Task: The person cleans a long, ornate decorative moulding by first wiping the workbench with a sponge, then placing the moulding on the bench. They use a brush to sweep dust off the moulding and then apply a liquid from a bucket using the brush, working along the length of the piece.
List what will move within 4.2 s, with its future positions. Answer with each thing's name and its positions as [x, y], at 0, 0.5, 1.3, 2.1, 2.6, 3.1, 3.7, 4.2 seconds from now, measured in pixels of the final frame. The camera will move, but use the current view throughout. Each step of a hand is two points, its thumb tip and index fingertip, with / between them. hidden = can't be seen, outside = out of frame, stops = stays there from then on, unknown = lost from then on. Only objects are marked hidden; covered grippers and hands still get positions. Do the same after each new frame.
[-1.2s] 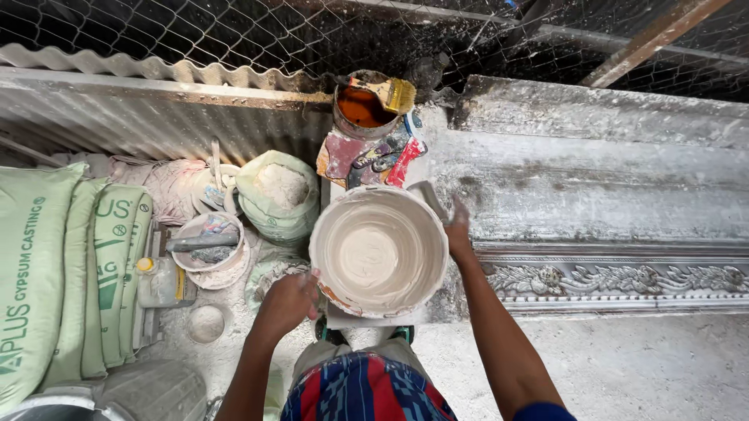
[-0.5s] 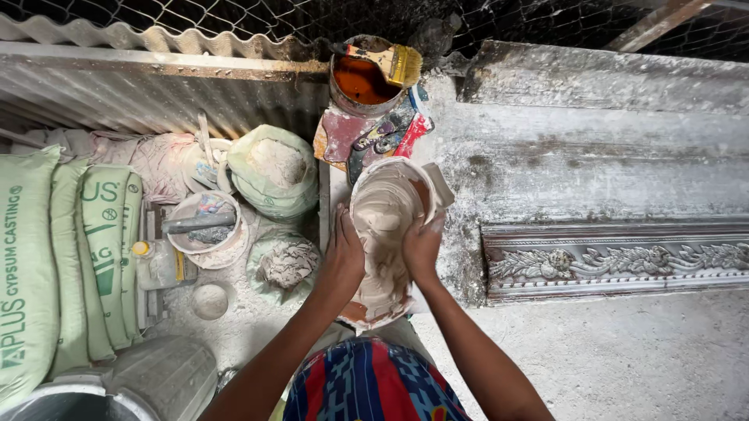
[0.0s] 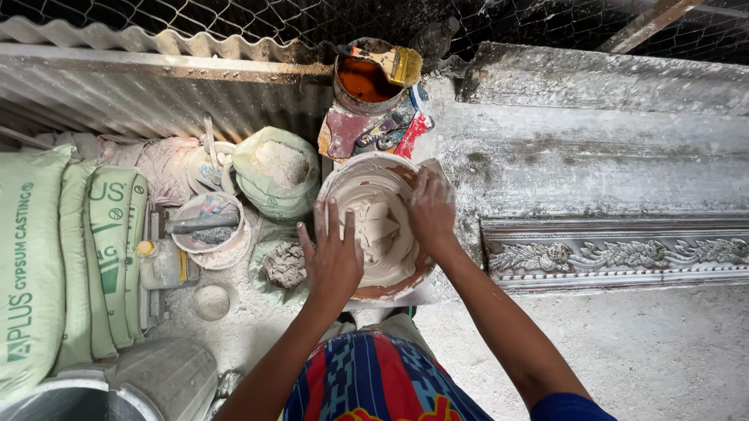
terracotta-coloured plastic basin: [374, 228] [373, 229] [392, 252] [386, 252] [388, 243] [405, 286] [399, 287] [392, 239]
left hand: [358, 244]/[349, 211] [334, 153]/[309, 142] [339, 236]/[324, 209] [344, 232]/[337, 205] [318, 223]/[325, 208] [336, 245]/[351, 237] [342, 275]/[360, 267] [344, 246]/[360, 239]
right hand: [413, 199]/[428, 168] [434, 228]/[437, 210] [434, 205]/[442, 210] [436, 212]/[439, 203] [421, 240]/[401, 235] [422, 229]/[407, 220] [445, 257]/[436, 240] [421, 244]/[421, 226]

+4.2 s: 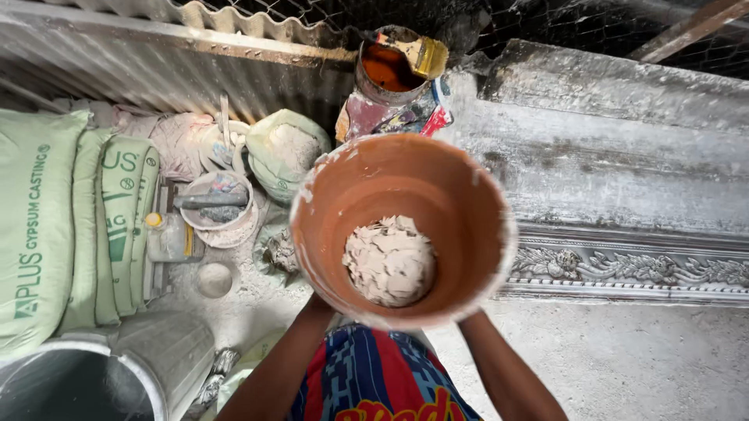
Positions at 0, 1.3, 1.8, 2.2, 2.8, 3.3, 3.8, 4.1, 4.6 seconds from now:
terracotta-coloured plastic basin: [401, 232] [259, 278] [254, 244] [293, 190] [354, 212] [405, 206] [415, 218] [412, 234] [411, 239]
wide paintbrush with yellow bristles: [419, 54] [419, 54] [419, 54] [419, 54] [419, 54] [419, 54] [411, 56] [404, 52] [391, 49]
left hand: [353, 234]/[369, 229] [191, 316]/[206, 293] [180, 272]/[185, 256] [275, 266]/[162, 221] [254, 191]/[282, 187] [336, 183]/[338, 186] [397, 47]/[392, 63] [405, 40]/[397, 48] [395, 55]/[390, 47]
right hand: [431, 239]/[432, 221] [311, 239]/[291, 258] [315, 208]/[301, 218] [358, 175]/[329, 175] [435, 171]/[417, 151] [461, 202]/[452, 184] [473, 204]/[463, 191] [471, 214]/[465, 201] [470, 215]/[465, 204]

